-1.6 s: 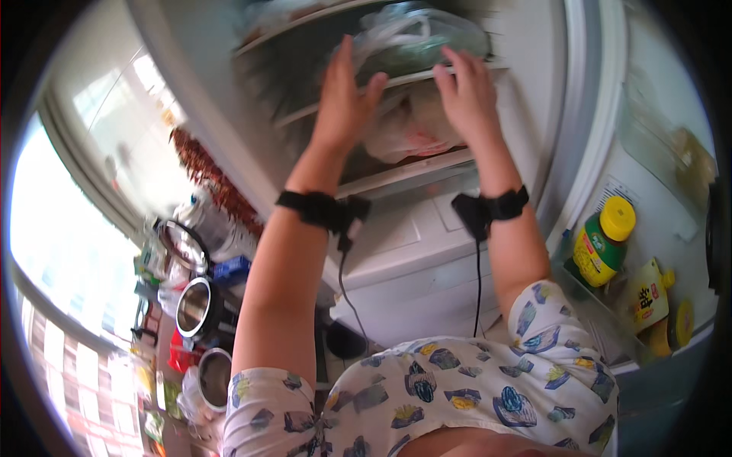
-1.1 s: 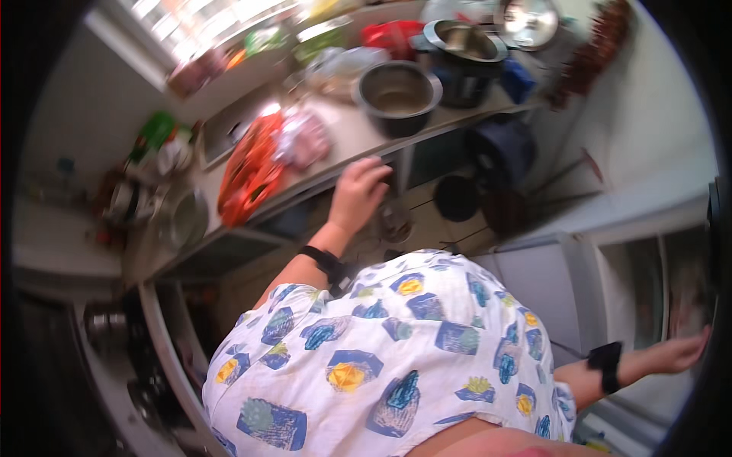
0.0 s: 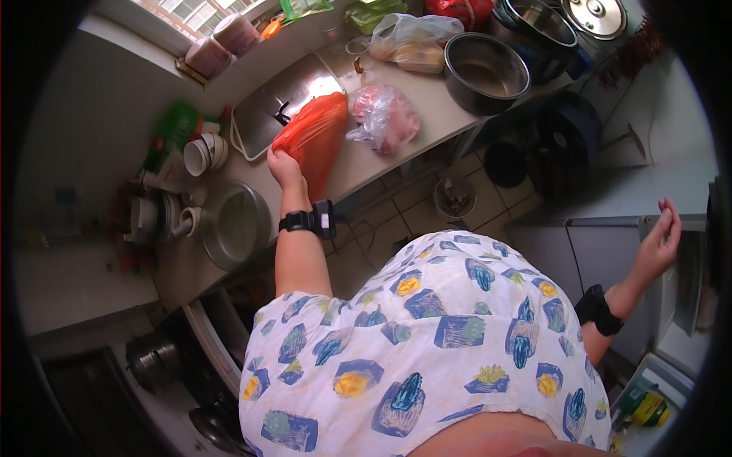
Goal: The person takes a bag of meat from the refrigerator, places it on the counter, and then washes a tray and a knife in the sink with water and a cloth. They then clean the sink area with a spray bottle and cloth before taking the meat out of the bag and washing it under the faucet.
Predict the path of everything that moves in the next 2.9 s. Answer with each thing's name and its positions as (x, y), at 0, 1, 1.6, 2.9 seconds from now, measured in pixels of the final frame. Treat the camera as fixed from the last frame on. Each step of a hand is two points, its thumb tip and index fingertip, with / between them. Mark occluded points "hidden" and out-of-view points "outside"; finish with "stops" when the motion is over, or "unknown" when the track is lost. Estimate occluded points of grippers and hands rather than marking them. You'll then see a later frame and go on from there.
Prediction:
right hand: (666, 212)/(666, 198) (700, 302)/(706, 249) unknown

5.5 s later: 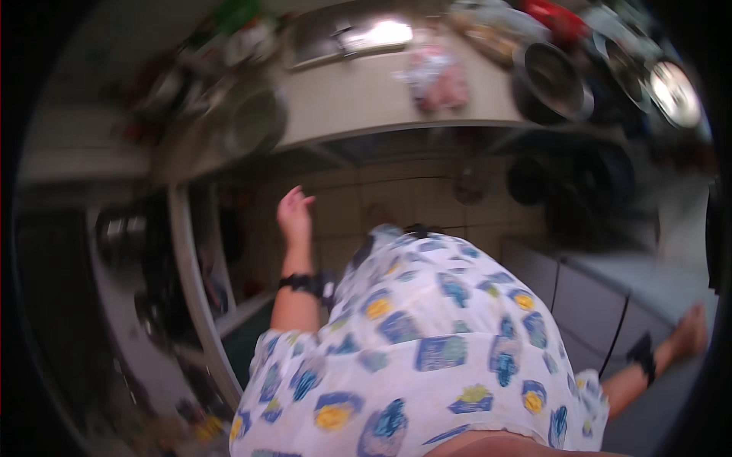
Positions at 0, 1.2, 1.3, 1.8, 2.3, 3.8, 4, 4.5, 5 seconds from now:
refrigerator door: (669, 371) hidden hidden hidden hidden (654, 63) stops
round glass basin: (249, 119) (296, 154) (295, 161) (213, 167) (223, 142) (416, 77) stops
dark nonstick inner pot: (551, 82) (551, 82) (551, 82) (622, 210) (569, 149) (272, 223) (260, 205) (242, 174) (236, 116)
stainless steel inner pot: (620, 69) (620, 69) (620, 69) (620, 69) (620, 69) (620, 69) (620, 69) (443, 13) outside
left hand: (299, 193)/(300, 187) (307, 192)/(313, 192) (306, 200)/(312, 201) (238, 187)/(245, 186) (242, 158)/(256, 161) (283, 278)/(290, 272) (273, 265)/(279, 259) (251, 243)/(259, 240) (228, 189)/(235, 190)
right hand: (699, 293)/(701, 296) (610, 198)/(593, 197) (620, 204)/(598, 205) (612, 218)/(607, 214) (582, 203)/(577, 203) (319, 181)/(321, 179) (392, 34)/(395, 43) (470, 23)/(490, 28) outside

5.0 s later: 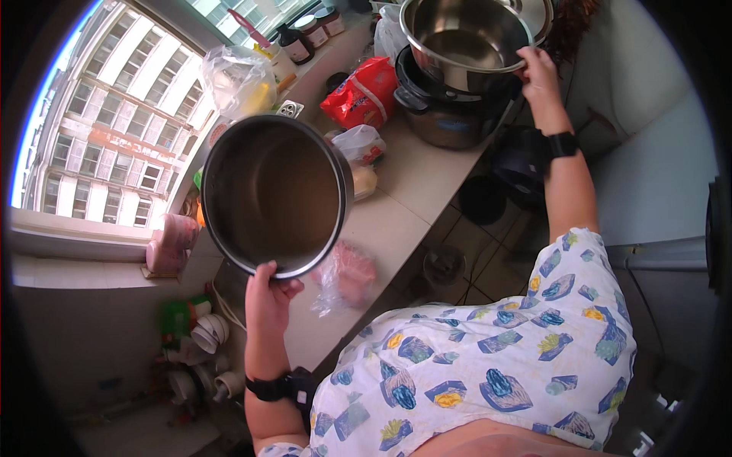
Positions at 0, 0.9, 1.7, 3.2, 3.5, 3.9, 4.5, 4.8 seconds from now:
dark nonstick inner pot: (277, 195) (401, 41) (638, 70) stops
stainless steel inner pot: (467, 37) (548, 236) (521, 250) (384, 204) hidden hidden hidden hidden
left hand: (268, 263)/(275, 264) (366, 55)/(370, 62) (435, 197)/(444, 198) (319, 387)/(318, 385) (348, 397)/(348, 395) (332, 370)/(330, 368) (330, 353)/(328, 354) (326, 273)/(324, 270)
right hand: (517, 48)/(520, 48) (590, 275)/(592, 267) (569, 288)/(573, 276) (405, 224)/(406, 230) (399, 205)/(398, 209) (395, 202)/(393, 206) (432, 226)/(428, 227) (476, 164)/(471, 161)

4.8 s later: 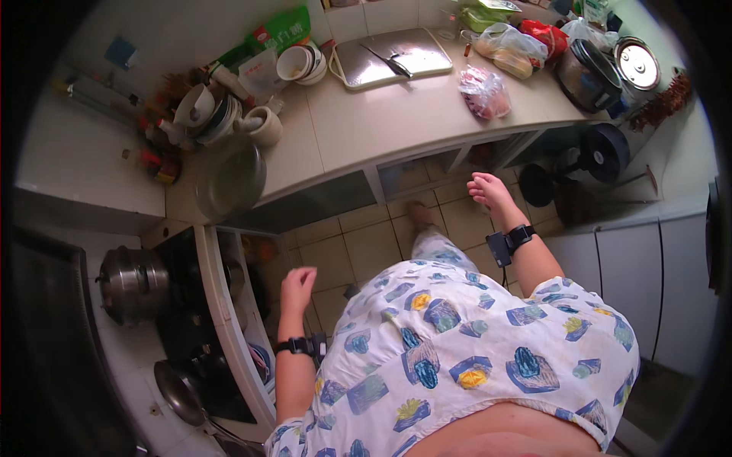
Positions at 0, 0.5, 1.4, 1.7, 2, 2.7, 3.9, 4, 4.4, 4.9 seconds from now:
black-handled cleaver: (391, 63) (374, 104) (376, 165) (397, 134) (395, 138) (333, 165) (298, 385) (281, 385) (279, 383) (287, 391)
white-rimmed steel cutting board tray: (391, 58) (391, 58) (291, 118) (288, 135) (296, 134) (263, 248) outside outside (277, 426) (295, 393)
left hand: (314, 273)/(312, 270) (308, 153)/(304, 156) (232, 188)/(235, 193) (239, 201)/(241, 201) (265, 189)/(274, 181) (257, 335)/(240, 308) outside outside (297, 440)/(293, 435) (303, 430)/(313, 425)
right hand: (475, 176)/(472, 174) (387, 131)/(399, 112) (421, 221)/(425, 197) (432, 198)/(438, 176) (437, 206)/(443, 185) (424, 223)/(420, 194) (345, 413)/(339, 397) (323, 418)/(318, 401) (296, 418)/(298, 403) (294, 409)/(295, 396)

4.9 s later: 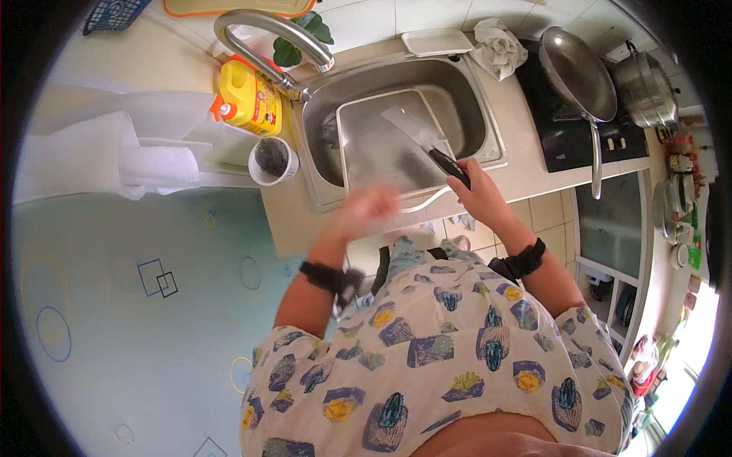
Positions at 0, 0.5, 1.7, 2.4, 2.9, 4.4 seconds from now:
black-handled cleaver: (423, 143) (401, 154) (377, 139) (399, 147) (402, 145) (352, 185)
small gray dishcloth: (331, 135) (331, 135) (331, 135) (331, 135) (331, 121) (360, 187)
chrome faucet handle: (300, 93) (314, 89) (311, 106) stops
left hand: (391, 196)/(395, 200) (315, 82)/(326, 87) (372, 154)/(376, 151) (340, 133)/(339, 132) (331, 123)/(338, 132) (344, 204)/(345, 198)
right hand: (451, 177)/(459, 168) (420, 162)/(431, 151) (399, 161)/(400, 157) (393, 142)/(391, 149) (404, 139)/(398, 148) (381, 207)/(365, 198)

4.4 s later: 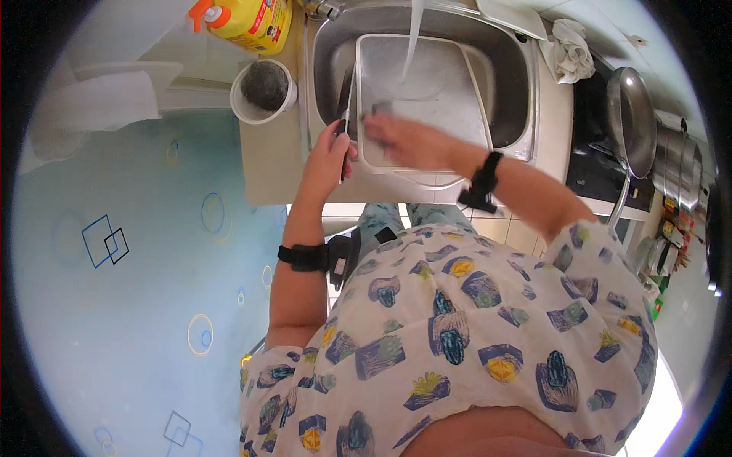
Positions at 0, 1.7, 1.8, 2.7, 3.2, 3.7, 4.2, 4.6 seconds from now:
black-handled cleaver: (344, 114) (323, 123) stops
white-rimmed steel cutting board tray: (421, 103) (414, 101) (414, 101) (398, 96) stops
small gray dishcloth: (381, 114) (484, 123) (483, 120) (432, 110) (416, 98) (388, 73) (447, 34) (338, 81)
left hand: (344, 134)/(343, 126) (392, 165)/(382, 166) (391, 167)/(383, 166) (411, 163)/(411, 154) (381, 182)/(391, 169) (380, 170)/(390, 158) (393, 161)/(398, 152) (396, 171)/(393, 166)
right hand: (392, 149)/(373, 132) (476, 153)/(460, 137) (481, 146)/(466, 129) (440, 129)/(421, 112) (418, 131)/(398, 107) (386, 91)/(368, 69) (428, 38)/(427, 23) (350, 96)/(333, 79)

